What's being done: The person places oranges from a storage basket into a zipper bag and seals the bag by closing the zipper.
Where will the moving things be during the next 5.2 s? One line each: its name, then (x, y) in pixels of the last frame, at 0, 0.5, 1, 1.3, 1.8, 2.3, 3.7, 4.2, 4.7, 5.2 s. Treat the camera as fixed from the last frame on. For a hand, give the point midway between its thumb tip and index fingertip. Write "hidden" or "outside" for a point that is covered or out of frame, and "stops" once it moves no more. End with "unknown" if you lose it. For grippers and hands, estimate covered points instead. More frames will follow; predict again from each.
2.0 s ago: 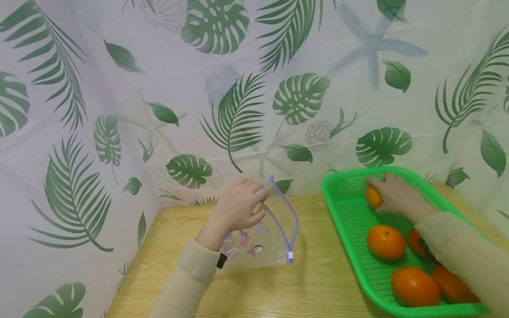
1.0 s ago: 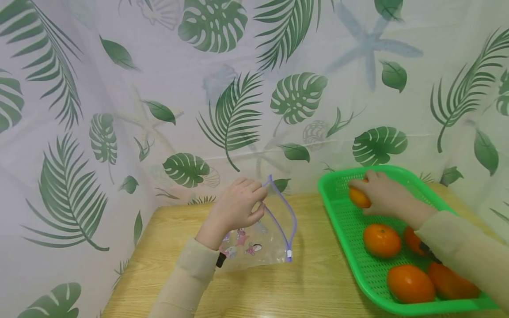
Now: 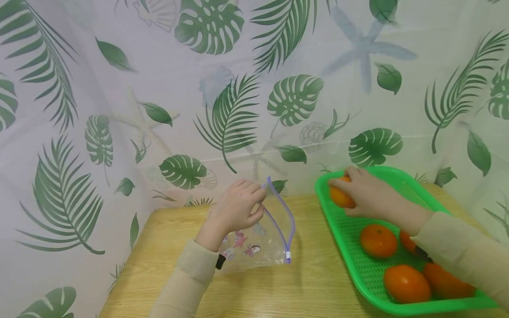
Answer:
orange: (344, 193) (333, 195) (318, 199) (310, 200) (299, 205) (292, 210) (285, 221) (244, 238) stops
right hand: (337, 193) (328, 196) (315, 200) (308, 201) (299, 205) (292, 210) (288, 215) (295, 210) (308, 211) (318, 207)

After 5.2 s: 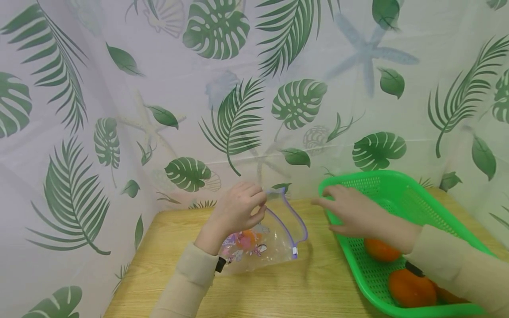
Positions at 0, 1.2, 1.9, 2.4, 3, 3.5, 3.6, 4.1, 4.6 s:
right hand: (322, 210) (349, 214) (359, 220) (363, 230) (366, 238) (368, 242) stops

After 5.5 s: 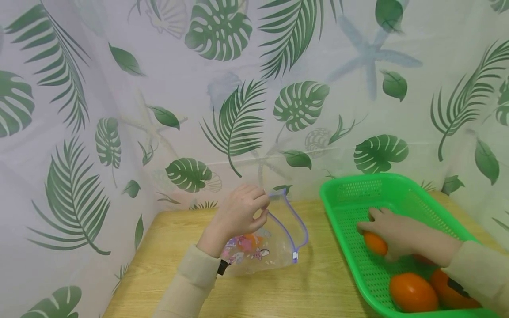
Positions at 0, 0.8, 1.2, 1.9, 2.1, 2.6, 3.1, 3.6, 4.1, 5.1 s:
orange: (379, 240) (374, 228) (369, 227) (363, 221) (360, 219) (355, 213) (348, 213) (340, 213) (332, 209) (321, 206)
left hand: (272, 205) (272, 205) (272, 205) (273, 206) (273, 206) (274, 204) (275, 205) (275, 205) (275, 200) (272, 190)
right hand: (372, 239) (369, 228) (364, 228) (357, 222) (355, 220) (349, 216) (340, 216) (333, 214) (328, 212) (316, 207)

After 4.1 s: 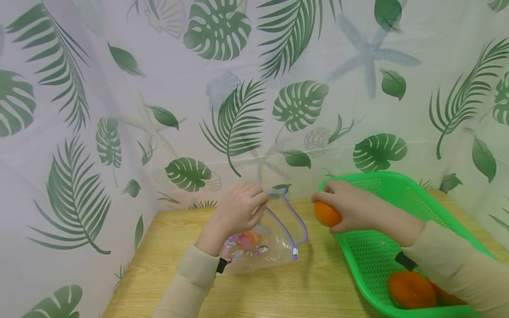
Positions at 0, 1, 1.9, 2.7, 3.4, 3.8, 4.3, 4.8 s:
orange: (328, 211) (317, 209) (302, 214) (298, 222) (276, 239) stops
left hand: (272, 200) (269, 190) (269, 194) (269, 193) (268, 192) (268, 190) (266, 189) (268, 194)
right hand: (325, 213) (313, 208) (301, 216) (298, 220) (301, 219) (305, 217) (316, 217) (325, 216)

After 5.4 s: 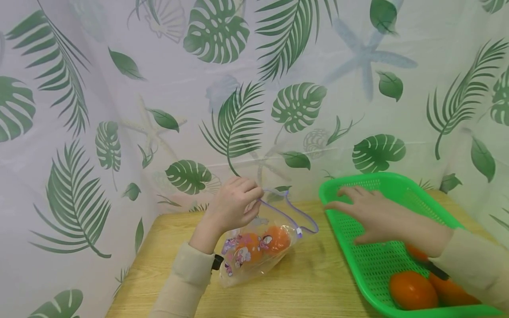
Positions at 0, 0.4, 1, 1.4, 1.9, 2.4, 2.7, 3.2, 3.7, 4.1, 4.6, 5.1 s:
right hand: (339, 220) (348, 223) (360, 224) (368, 225) (378, 226) (390, 227) (396, 228) (401, 232) stops

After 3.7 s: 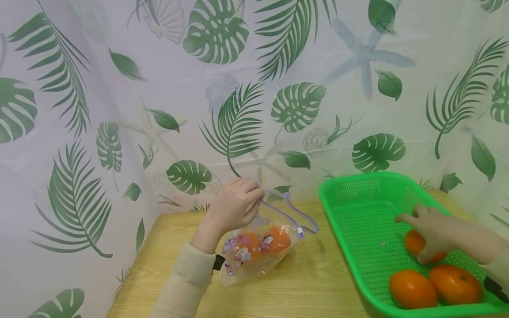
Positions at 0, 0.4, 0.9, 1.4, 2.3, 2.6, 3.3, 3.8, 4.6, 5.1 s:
orange: (425, 246) (425, 246) (423, 244) (422, 243) (400, 230) (393, 227) (377, 221) (368, 216) (352, 207) (341, 205)

